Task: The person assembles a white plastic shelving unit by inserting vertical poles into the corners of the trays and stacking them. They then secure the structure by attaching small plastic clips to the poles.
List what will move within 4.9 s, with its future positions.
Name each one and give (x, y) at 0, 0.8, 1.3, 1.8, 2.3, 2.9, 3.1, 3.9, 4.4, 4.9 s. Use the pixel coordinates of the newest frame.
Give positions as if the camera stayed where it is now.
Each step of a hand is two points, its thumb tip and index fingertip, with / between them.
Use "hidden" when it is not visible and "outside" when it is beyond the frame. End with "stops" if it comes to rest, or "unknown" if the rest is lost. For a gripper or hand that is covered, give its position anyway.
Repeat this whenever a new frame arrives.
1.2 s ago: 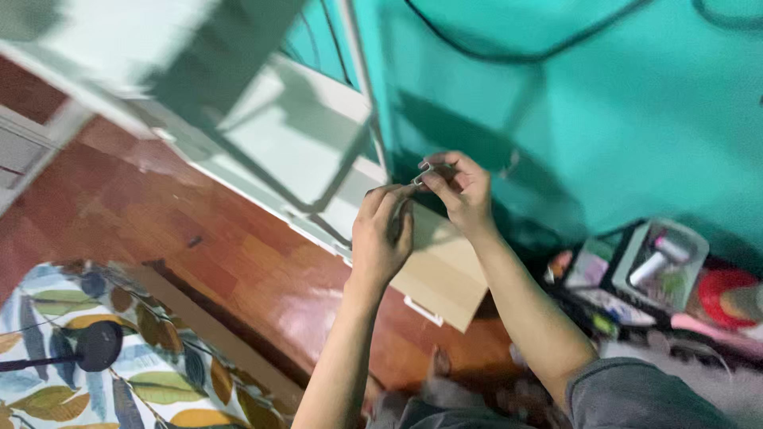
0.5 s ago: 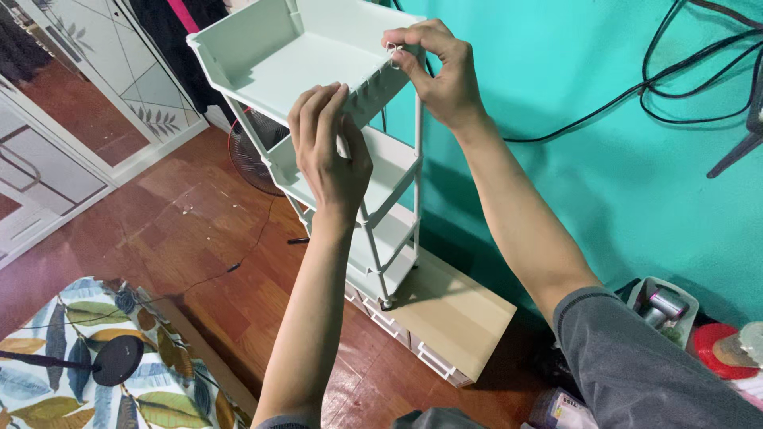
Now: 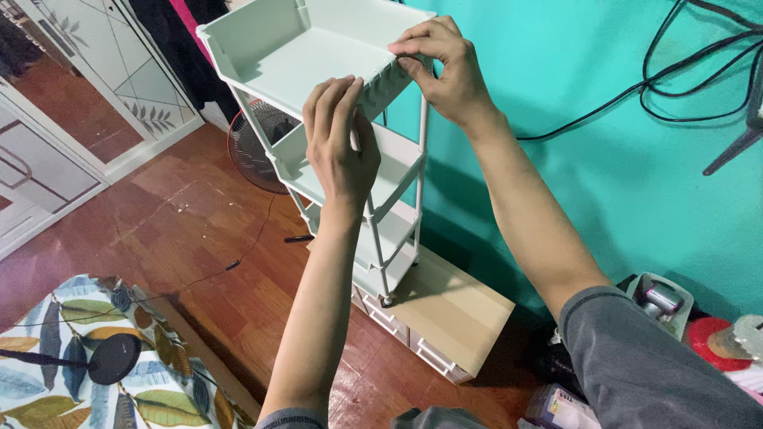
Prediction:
white plastic shelving unit: (352, 161) (352, 161) (352, 161) (352, 161) (352, 161) (325, 167) (328, 165) (337, 141) stops
left hand: (354, 111)/(357, 81) (395, 245)/(392, 227) (395, 287)/(398, 281) (352, 262)/(357, 260) (309, 212)/(307, 213) (320, 201)/(324, 186) (323, 203)/(325, 183) (308, 239)/(316, 244) (303, 238)/(312, 244) (301, 238)/(311, 244)
right hand: (399, 62)/(392, 50) (430, 238)/(424, 228) (421, 294)/(415, 286) (400, 275)/(395, 269) (397, 253)/(415, 249) (395, 257)/(410, 253) (396, 258)/(412, 250) (331, 266)/(336, 260) stops

